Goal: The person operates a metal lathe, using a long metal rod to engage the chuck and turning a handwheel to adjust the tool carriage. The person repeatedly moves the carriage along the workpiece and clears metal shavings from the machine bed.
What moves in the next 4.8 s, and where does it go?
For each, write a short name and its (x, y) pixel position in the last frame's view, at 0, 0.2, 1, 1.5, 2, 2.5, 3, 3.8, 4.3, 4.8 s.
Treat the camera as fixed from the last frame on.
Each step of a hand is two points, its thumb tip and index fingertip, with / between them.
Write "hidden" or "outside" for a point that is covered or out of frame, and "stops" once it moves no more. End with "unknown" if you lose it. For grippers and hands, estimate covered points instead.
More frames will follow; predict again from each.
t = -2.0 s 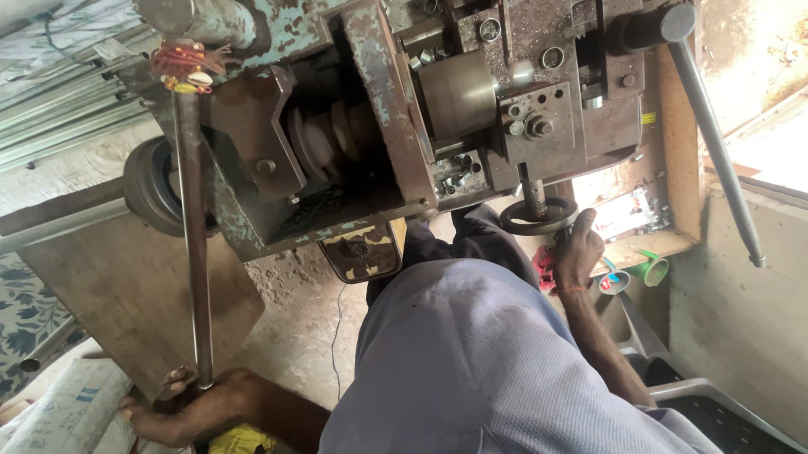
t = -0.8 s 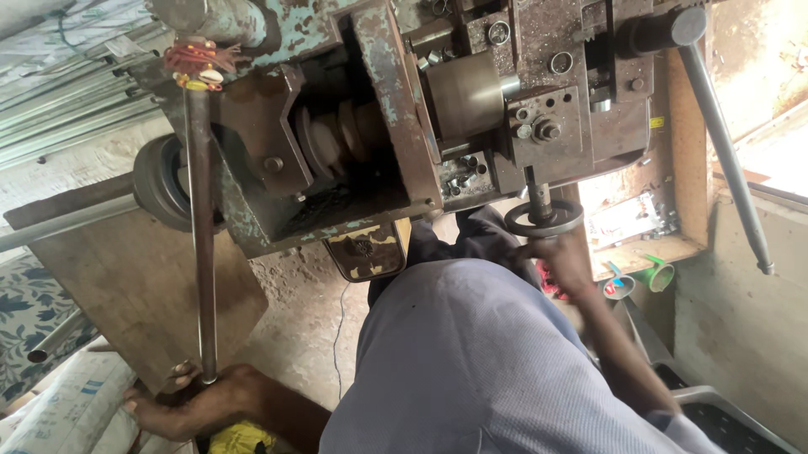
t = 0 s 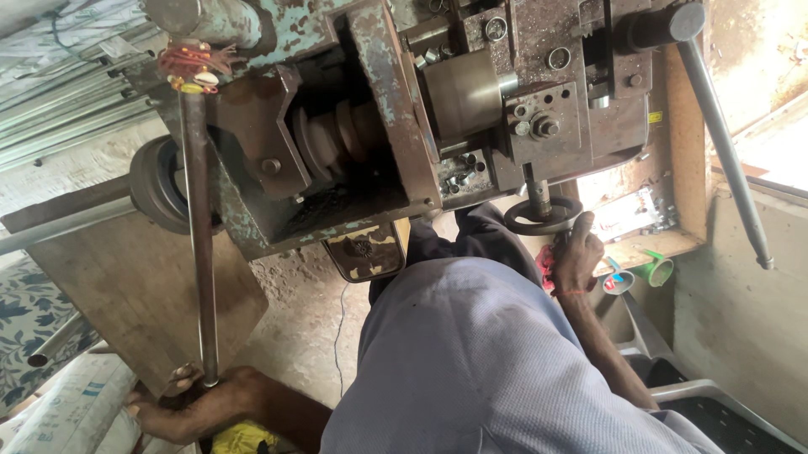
left hand: (135, 417)/(141, 378) (169, 404)/(142, 394) (150, 415)/(158, 383) (127, 411)/(138, 382) (132, 411)/(145, 382) (134, 408)/(157, 382) (162, 417)/(154, 398) (129, 413)/(150, 387) (137, 413)/(148, 383) (145, 412)/(149, 385)
right hand: (594, 215)/(558, 243) (584, 215)/(558, 240) (539, 223)/(540, 211) (527, 221)/(526, 217) (590, 214)/(553, 236) (497, 222)/(506, 222) (521, 223)/(526, 210) (547, 220)/(534, 241) (597, 212)/(558, 233) (553, 211)/(550, 208)

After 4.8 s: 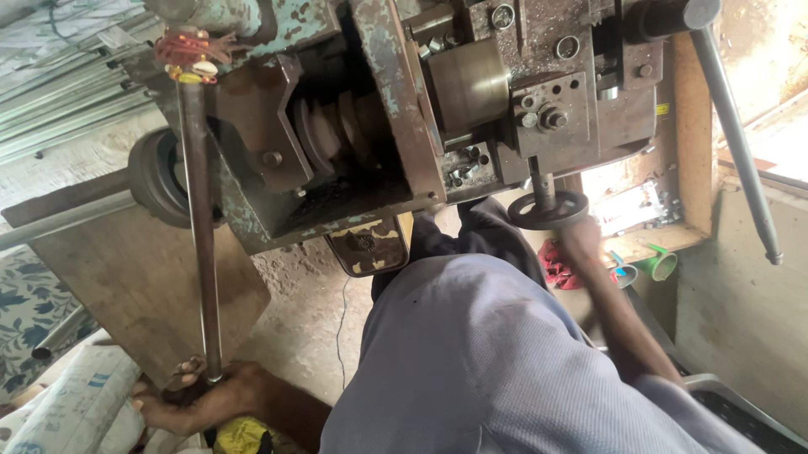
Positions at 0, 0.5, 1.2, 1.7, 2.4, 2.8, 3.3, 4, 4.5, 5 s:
left hand: (147, 407)/(151, 380) (139, 406)/(161, 384) (142, 405)/(167, 379) (138, 402)/(174, 387) (182, 390)/(156, 396) (146, 407)/(156, 384) (179, 383)/(146, 397) (138, 404)/(175, 384) (152, 406)/(137, 390) (135, 401)/(162, 382)
right hand: (559, 207)/(555, 203) (529, 225)/(538, 211) (572, 214)/(548, 225) (590, 213)/(564, 232) (530, 216)/(530, 212) (540, 232)/(538, 219) (575, 213)/(547, 224) (545, 221)/(538, 234) (521, 230)/(522, 239) (543, 233)/(538, 223)

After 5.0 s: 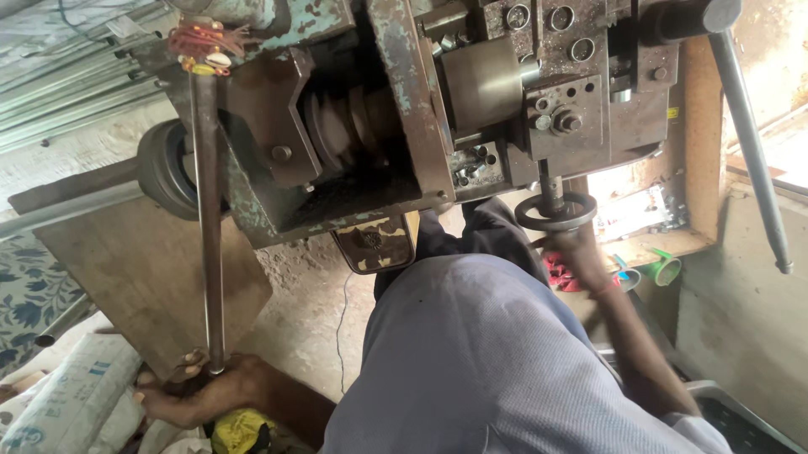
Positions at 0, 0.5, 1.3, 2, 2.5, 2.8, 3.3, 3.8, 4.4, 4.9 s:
left hand: (140, 397)/(167, 379) (150, 403)/(170, 383) (142, 406)/(171, 380) (202, 372)/(152, 405) (164, 382)/(142, 393) (174, 380)/(159, 387) (178, 359)/(144, 397) (172, 375)/(142, 395) (191, 356)/(143, 401) (181, 364)/(143, 399)
right hand: (549, 236)/(544, 226) (585, 218)/(556, 226) (604, 208)/(588, 224) (520, 226)/(524, 210) (565, 226)/(562, 207) (539, 230)/(531, 238) (617, 211)/(574, 233) (558, 206)/(557, 212) (524, 217)/(525, 219) (531, 234)/(524, 249)

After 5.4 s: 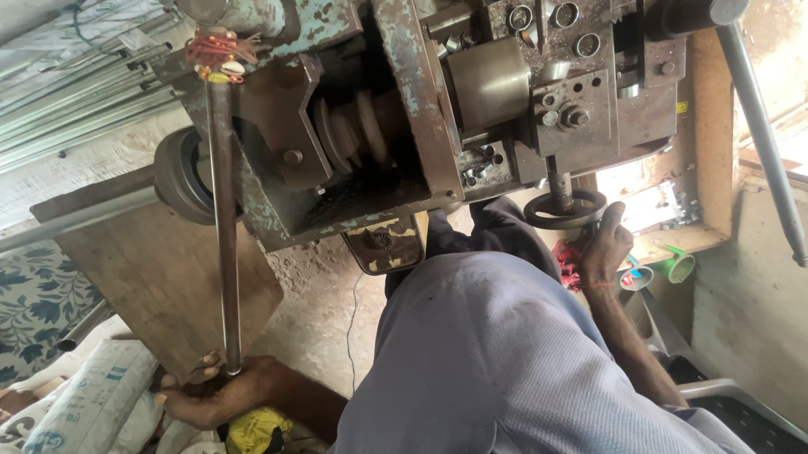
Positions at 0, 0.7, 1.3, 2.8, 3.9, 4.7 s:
left hand: (194, 378)/(160, 388) (205, 361)/(162, 397) (200, 360)/(157, 396) (201, 364)/(162, 395) (203, 359)/(160, 396) (205, 358)/(162, 393)
right hand: (623, 204)/(584, 230) (554, 247)/(544, 247) (579, 224)/(564, 224) (547, 244)/(543, 240) (603, 211)/(576, 203) (583, 223)/(576, 216)

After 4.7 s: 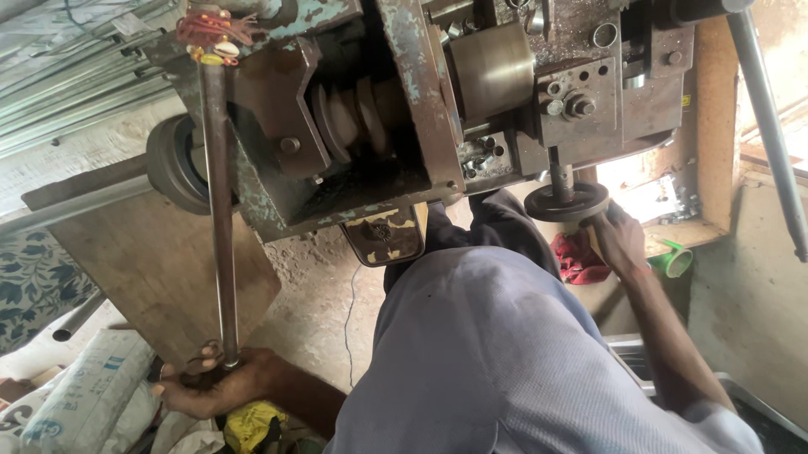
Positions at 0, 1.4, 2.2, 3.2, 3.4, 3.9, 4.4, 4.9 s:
left hand: (202, 351)/(158, 386) (177, 383)/(162, 377) (196, 358)/(157, 388) (203, 353)/(159, 388) (194, 362)/(150, 390) (192, 361)/(155, 384) (180, 390)/(163, 383) (198, 361)/(156, 391)
right hand: (586, 217)/(579, 210) (620, 198)/(577, 210) (561, 231)/(552, 240) (567, 212)/(550, 233) (609, 202)/(577, 196) (556, 216)/(552, 222) (527, 223)/(530, 227) (569, 221)/(570, 202)

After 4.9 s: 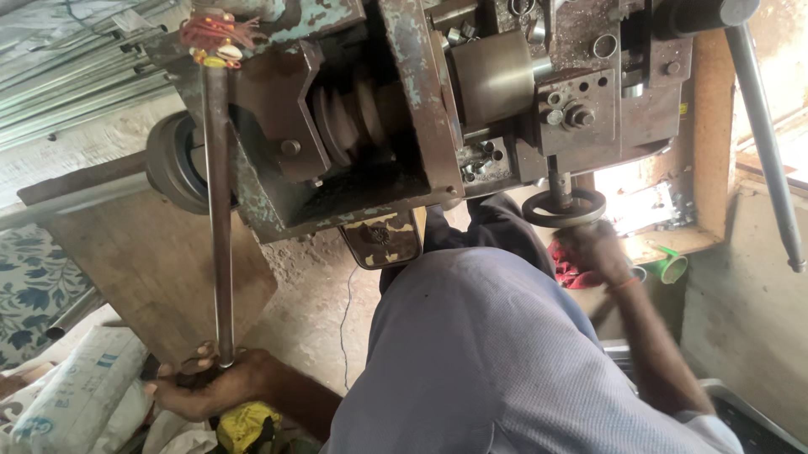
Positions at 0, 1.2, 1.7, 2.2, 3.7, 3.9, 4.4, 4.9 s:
left hand: (194, 359)/(150, 389) (194, 353)/(152, 382) (216, 353)/(164, 391) (193, 352)/(148, 384) (212, 358)/(163, 399) (203, 351)/(148, 398) (155, 392)/(172, 362) (156, 393)/(157, 373)
right hand: (568, 226)/(569, 207) (536, 210)/(536, 207) (551, 230)/(549, 202) (558, 210)/(553, 201) (557, 224)/(551, 208) (533, 223)/(540, 212) (536, 221)/(532, 216) (619, 202)/(577, 218)

